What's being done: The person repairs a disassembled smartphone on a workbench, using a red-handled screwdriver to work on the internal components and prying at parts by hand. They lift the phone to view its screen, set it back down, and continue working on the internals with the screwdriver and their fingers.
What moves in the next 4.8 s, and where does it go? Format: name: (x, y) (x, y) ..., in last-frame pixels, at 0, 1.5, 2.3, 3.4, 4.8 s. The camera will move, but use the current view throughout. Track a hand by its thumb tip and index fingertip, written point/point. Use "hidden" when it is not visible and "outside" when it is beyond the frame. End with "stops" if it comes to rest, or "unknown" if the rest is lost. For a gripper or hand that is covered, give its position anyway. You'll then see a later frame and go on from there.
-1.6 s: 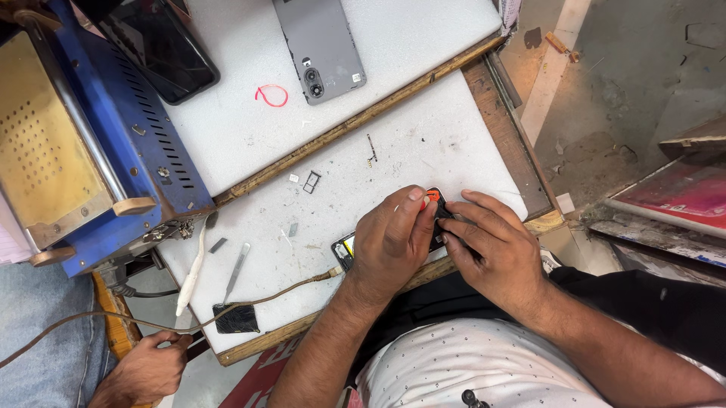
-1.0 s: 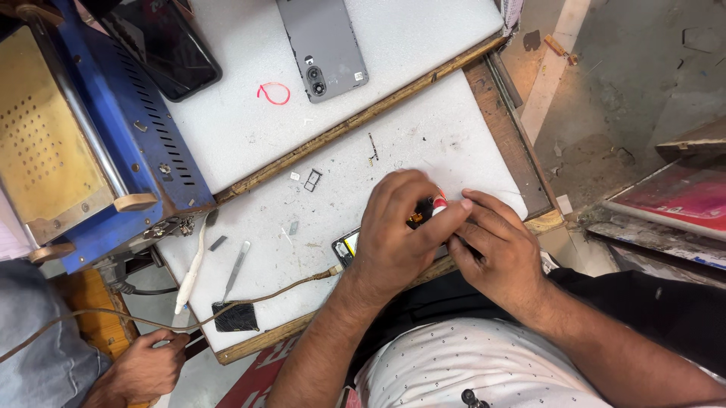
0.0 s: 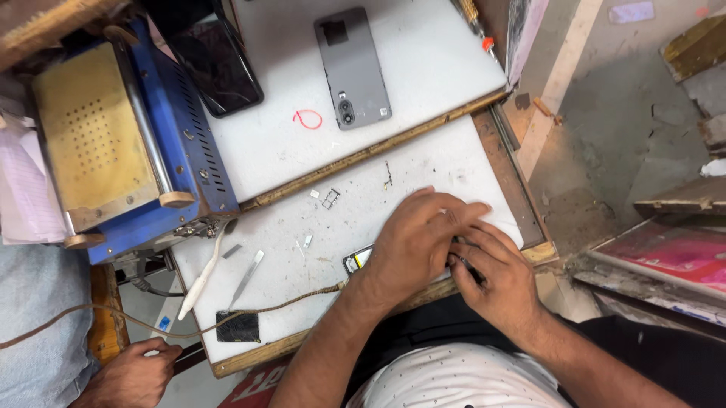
red-handled screwdriver: hidden (339, 187) (322, 199) (397, 217) hidden
left hand: (458, 222)/(485, 199) (353, 183)/(322, 158) (335, 203)/(294, 179) (406, 223)/(379, 190) (443, 224)/(454, 192)

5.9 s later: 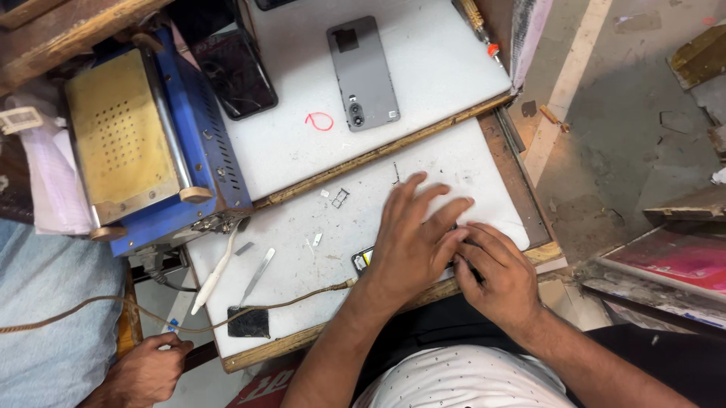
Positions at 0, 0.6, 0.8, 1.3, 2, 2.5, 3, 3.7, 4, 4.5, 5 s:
opened smartphone without back cover: (408, 250) (408, 250) (408, 250) (408, 250) (408, 250) (417, 248) (335, 214) (395, 246) (411, 258) (407, 256) (406, 244)
red-handled screwdriver: hidden hidden hidden (442, 231) (275, 239) (265, 248) stops
left hand: (451, 235)/(457, 206) (458, 232)/(477, 216) (455, 229)/(475, 209) (466, 239)/(484, 219) (283, 249)/(273, 230) (419, 285)/(409, 243) (300, 228)/(355, 195) (390, 278)/(405, 243) (399, 275)/(405, 247) (400, 270)/(413, 251) (406, 266)/(415, 252)
right hand: (461, 258)/(457, 244) (461, 260)/(458, 246) (462, 259)/(460, 244) (462, 255)/(461, 241) (469, 251)/(465, 230) (508, 230)/(491, 210) (449, 212)/(430, 201) (437, 242)/(443, 186) (446, 256)/(441, 238) (450, 257)/(443, 240) (452, 252)/(445, 246)

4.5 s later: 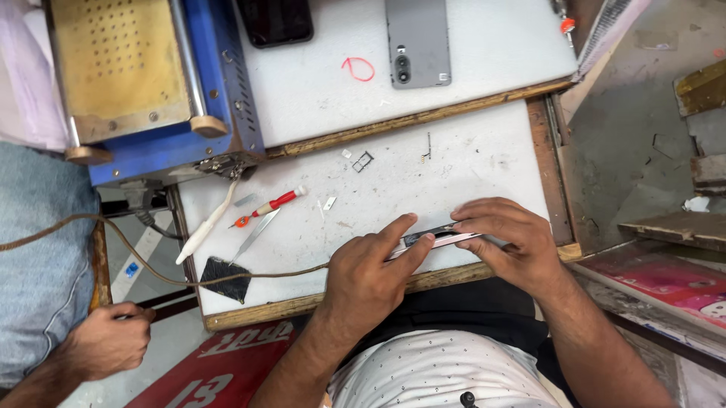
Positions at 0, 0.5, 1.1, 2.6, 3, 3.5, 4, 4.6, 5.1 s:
red-handled screwdriver: (269, 206) (269, 206) (269, 206) (323, 175) (326, 178) (310, 184) (306, 160) (315, 176) (428, 233)
left hand: (408, 252)/(429, 235) (416, 249)/(430, 236) (421, 263)/(427, 246) (336, 184)/(296, 146) (339, 186)/(300, 148) (325, 191)/(269, 158) (317, 165)/(271, 135) (329, 182)/(278, 153) (432, 245)/(409, 205)
right hand: (460, 246)/(456, 228) (464, 241)/(460, 234) (465, 255)/(463, 241) (478, 233)/(485, 195) (478, 230)/(482, 197) (486, 226)/(481, 208) stops

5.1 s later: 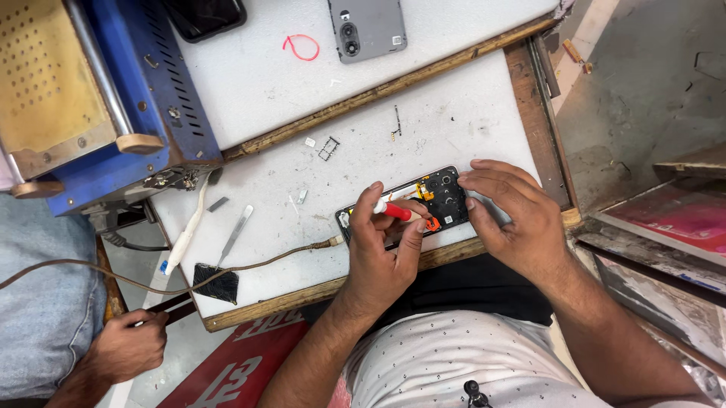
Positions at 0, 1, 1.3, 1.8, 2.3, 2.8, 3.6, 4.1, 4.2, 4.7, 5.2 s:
red-handled screwdriver: (406, 214) (444, 245) (450, 245) (450, 232) (446, 224) (443, 223) (423, 215) (386, 210) (386, 210) (275, 180) (291, 158)
left hand: (418, 224)/(385, 186) (466, 259)/(469, 255) (459, 255)/(498, 251) (441, 253)/(479, 238) (455, 252)/(475, 225) (459, 241)/(478, 221) (426, 221)/(421, 208) (396, 216)/(362, 179) (396, 215)/(362, 179) (291, 183)/(241, 172) (304, 159)/(270, 148)
right hand: (469, 198)/(465, 182) (474, 200)/(465, 182) (475, 199)/(467, 178) (474, 196)/(468, 177) (474, 199)/(467, 179) (494, 189)/(481, 168) (476, 210)/(455, 157) (475, 206)/(448, 163) (472, 202)/(446, 164) (473, 200)/(454, 160) (473, 197)/(460, 164)

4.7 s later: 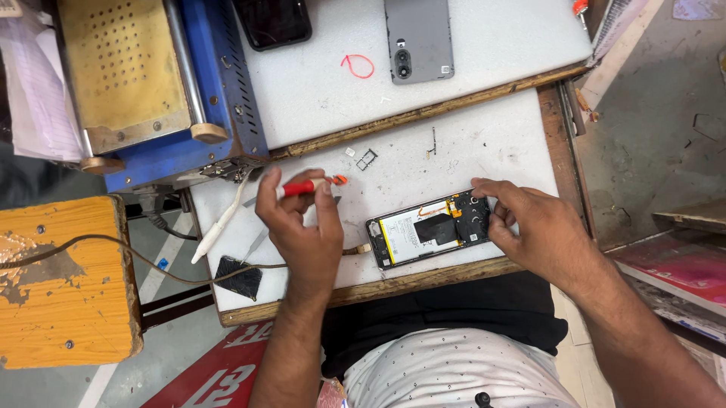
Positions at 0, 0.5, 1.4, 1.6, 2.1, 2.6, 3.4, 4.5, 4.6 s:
red-handled screwdriver: (311, 185) (327, 165) (440, 220) (442, 220) (444, 221) (486, 255) (508, 253) (459, 226) (460, 227)
left hand: (324, 189)/(282, 173) (337, 169)/(311, 154) (450, 228)/(427, 192) (450, 228)/(429, 192) (454, 228)/(434, 193) (497, 265)/(513, 259) (516, 270)/(552, 272) (469, 233)/(458, 198) (471, 235)/(461, 202)
right hand: (491, 225)/(476, 185) (491, 221)/(481, 189) (483, 215)/(484, 195) (485, 210)/(487, 198) (485, 211)/(487, 198) (483, 210)/(479, 193) (484, 218)/(471, 185) stops

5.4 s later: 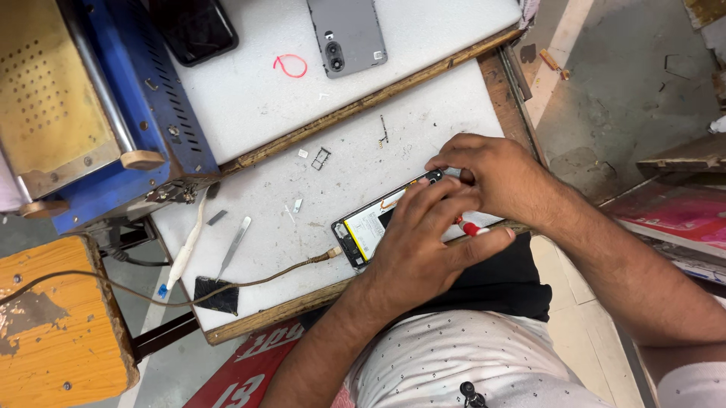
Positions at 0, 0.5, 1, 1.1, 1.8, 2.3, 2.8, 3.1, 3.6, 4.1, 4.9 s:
red-handled screwdriver: (466, 227) (481, 238) (472, 232) (479, 233) (467, 237) (465, 231) (453, 224) (446, 219) (434, 213) (474, 241) (461, 233)
left hand: (472, 244)/(505, 241) (488, 253)/(524, 254) (489, 244)/(519, 245) (485, 240)/(520, 243) (487, 253)/(512, 254) (480, 241)/(508, 244) (468, 228)/(490, 222) (453, 225)/(472, 202) (449, 221)/(436, 191) (479, 251)/(517, 256) (470, 242)/(501, 246)

